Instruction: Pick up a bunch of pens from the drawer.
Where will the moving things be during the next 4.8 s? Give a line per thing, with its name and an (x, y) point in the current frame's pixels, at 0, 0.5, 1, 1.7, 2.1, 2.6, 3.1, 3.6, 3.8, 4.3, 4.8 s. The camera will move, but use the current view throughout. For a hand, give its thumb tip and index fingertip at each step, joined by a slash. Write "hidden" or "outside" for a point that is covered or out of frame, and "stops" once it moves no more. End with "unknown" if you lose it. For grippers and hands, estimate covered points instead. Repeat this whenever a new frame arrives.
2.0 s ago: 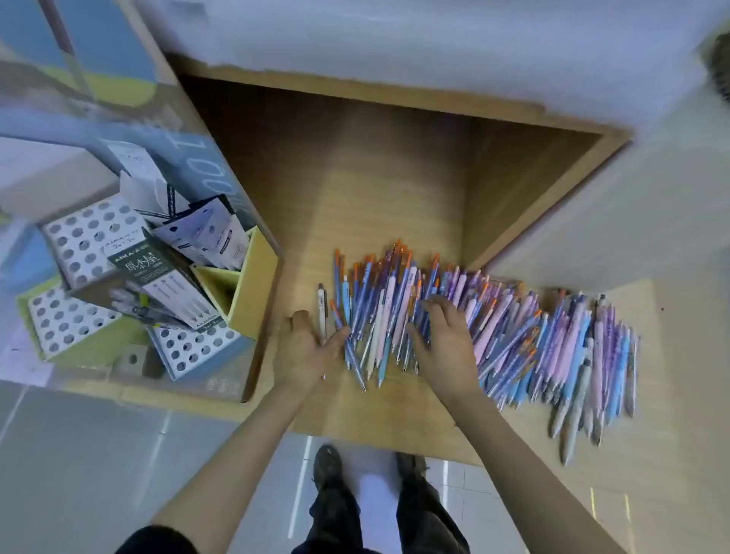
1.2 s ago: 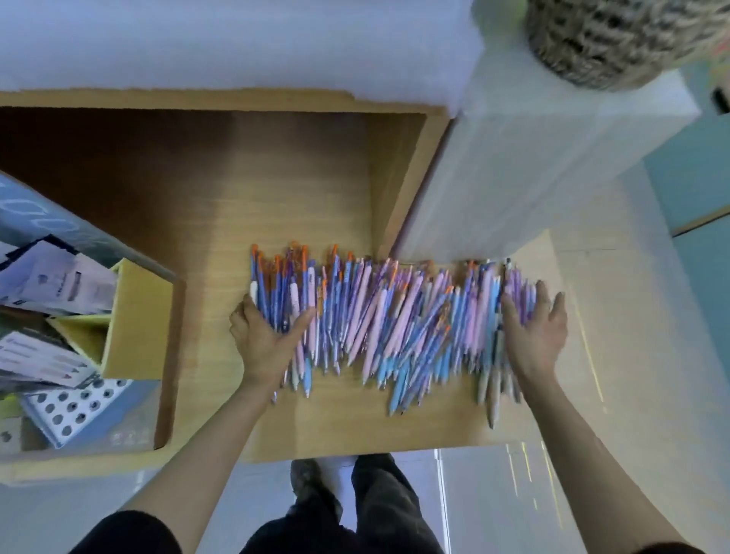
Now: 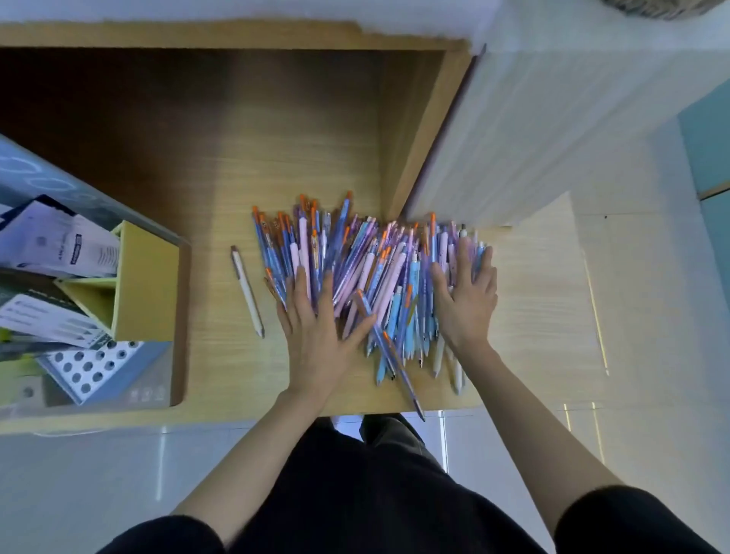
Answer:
left hand: (371, 313)/(325, 273) (390, 354)/(379, 373) (333, 259)/(316, 281) (259, 265)/(254, 265) (289, 273)/(276, 255) (320, 301)/(282, 266) (348, 259)/(317, 226) (337, 291)/(299, 270) (395, 367)/(344, 333) (370, 348)/(359, 347) (428, 330)/(392, 331)
right hand: (436, 265)/(462, 239) (454, 276)/(468, 247) (445, 272)/(458, 243) (281, 203)/(285, 189) (290, 251)/(290, 232) (488, 283)/(511, 261) (405, 273)/(427, 246) (407, 277)/(425, 243) (413, 280)/(429, 243) (465, 298)/(482, 267) (470, 310)/(485, 318)

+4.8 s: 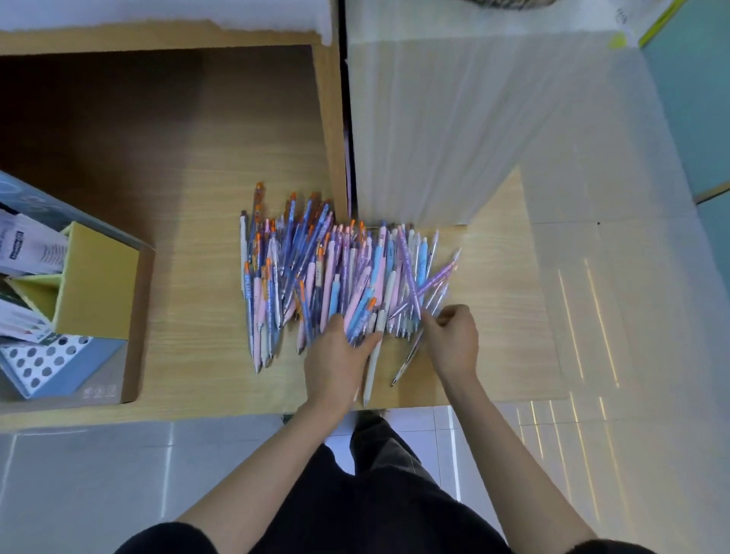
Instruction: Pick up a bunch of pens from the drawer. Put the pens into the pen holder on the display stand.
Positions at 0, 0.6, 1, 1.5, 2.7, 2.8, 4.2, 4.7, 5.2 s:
bunch of blue, white and pink pens: (360, 326) (373, 356) (336, 291) (330, 284) outside outside outside outside outside
bunch of purple pens: (420, 280) (420, 280) (445, 269) (451, 277) outside outside outside outside outside
left hand: (376, 326)/(343, 329) (378, 360)/(365, 368) (340, 284)/(351, 287) (353, 276)/(351, 275) outside outside outside outside outside
right hand: (422, 307)/(437, 315) (448, 308)/(447, 313) (440, 255)/(461, 272) (435, 263)/(442, 277) outside outside outside outside outside

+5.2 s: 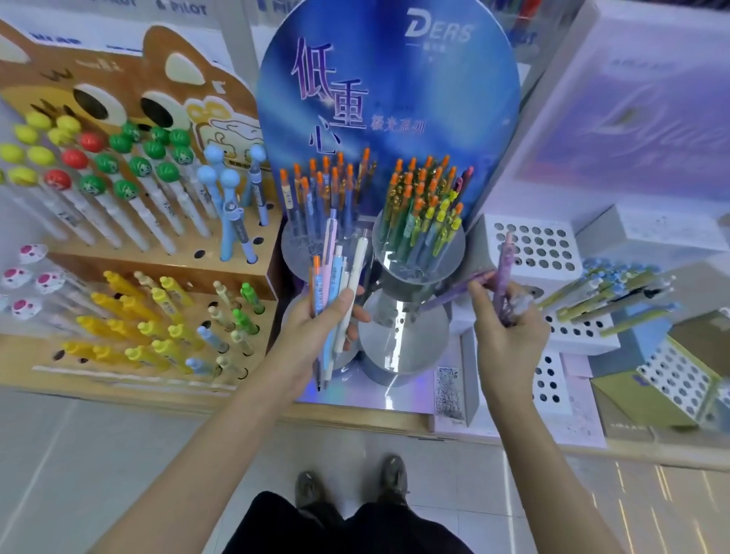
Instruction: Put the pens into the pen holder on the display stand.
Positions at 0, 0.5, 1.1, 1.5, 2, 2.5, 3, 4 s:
bunch of blue, white and pink pens: (333, 303) (333, 307) (330, 308) (331, 312) (331, 317) (314, 335) (304, 326) (299, 330)
bunch of purple pens: (493, 283) (469, 276) (442, 281) (441, 276) (441, 286) (437, 295) (436, 292) (427, 296)
left hand: (350, 289)/(358, 291) (352, 288)/(363, 290) (353, 297)/(352, 297) (358, 302)/(356, 298) (357, 307)/(357, 302) (337, 322)/(340, 317) (328, 313)/(330, 311) (326, 318)/(326, 320)
right hand: (475, 283)/(476, 309) (450, 274)/(449, 272) (428, 287)/(431, 295) (426, 286)/(435, 294) (449, 298)/(438, 316) (432, 292)/(439, 309) (432, 286)/(439, 306) (408, 299)/(412, 305)

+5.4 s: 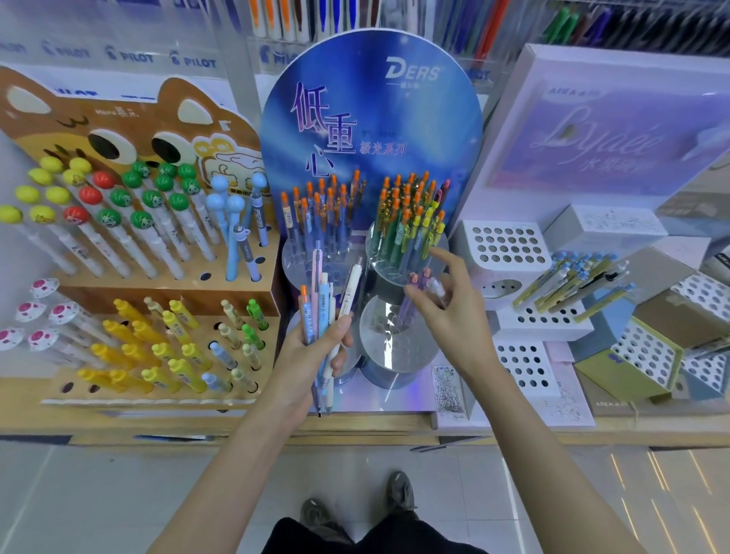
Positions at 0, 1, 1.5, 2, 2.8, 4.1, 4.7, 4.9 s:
bunch of blue, white and pink pens: (323, 334) (432, 353) (571, 351) (594, 349) (621, 359) (626, 322) (640, 316) (641, 320)
translucent grey pen: hidden (536, 345) outside (672, 319) (667, 314) stops
white pen: hidden hidden hidden hidden (623, 352) outside (710, 251) (714, 253)
left hand: (349, 319)/(347, 324) (454, 346)/(458, 349) (593, 343)/(584, 343) (615, 337)/(607, 337) (647, 349)/(643, 348) (644, 317)/(641, 301) (675, 311)/(644, 287) (669, 310)/(650, 294)
right hand: (410, 285)/(421, 256) (540, 317)/(519, 315) outside (672, 312)/(668, 324) (642, 322)/(633, 326) outside (724, 236)/(721, 245) (728, 238)/(724, 244)

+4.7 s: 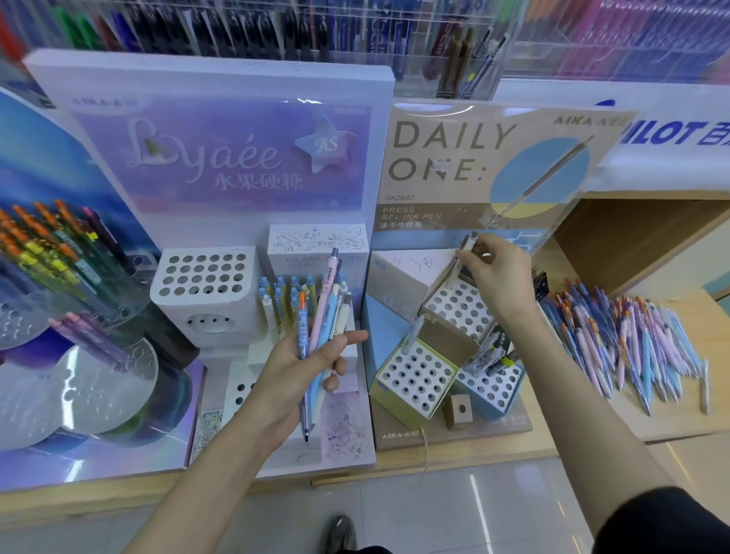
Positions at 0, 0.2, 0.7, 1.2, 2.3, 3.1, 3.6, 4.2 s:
bunch of blue, white and pink pens: (319, 346) (320, 350) (335, 351) (330, 346) (329, 357) (321, 373) (222, 407) (171, 404)
white pen: hidden hidden (351, 350) (407, 317) (456, 263) (450, 264) stops
light blue pen: hidden hidden (339, 359) (336, 356) (336, 365) (330, 382) (278, 388) (303, 374)
pale pink pen: hidden hidden (331, 313) (330, 309) (342, 318) (332, 327) (234, 368) (184, 362)
blue pen with orange top: hidden hidden (318, 368) (315, 362) (309, 371) (300, 389) (208, 429) (156, 425)
left hand: (344, 339)/(343, 311) (339, 338)/(347, 319) (353, 344)/(358, 322) (351, 338)/(357, 319) (343, 344)/(359, 331) (335, 360)/(343, 344) (236, 391)/(254, 392) (185, 388)/(195, 395)
right hand: (462, 247)/(466, 255) (465, 248)/(468, 254) (397, 291)/(401, 283) (420, 290)/(421, 299) (465, 255)/(471, 250) (359, 325)/(350, 327) (298, 352)/(303, 359) (310, 372)/(302, 363)

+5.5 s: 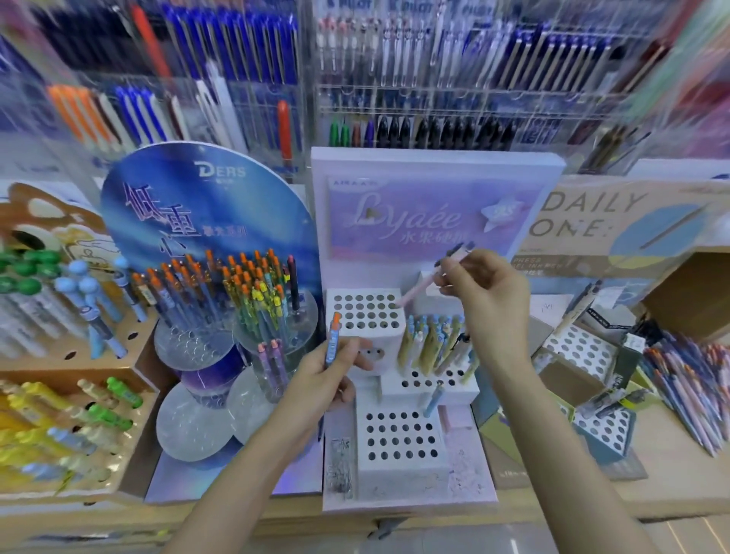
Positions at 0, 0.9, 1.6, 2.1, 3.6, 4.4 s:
pale pink pen: (431, 278) (397, 278) stops
blue pen with orange top: (328, 366) (304, 362) (311, 357) (328, 374) (218, 376) (216, 374)
left hand: (356, 343)/(372, 344) (329, 337)/(344, 342) (339, 334)/(340, 342) (330, 354)/(337, 354) (192, 484)/(185, 430) (193, 478)/(196, 424)
right hand: (447, 261)/(442, 270) (398, 284)/(395, 287) (397, 284)/(399, 283) (342, 338)/(346, 323) (228, 369)/(232, 363) (220, 365)/(223, 369)

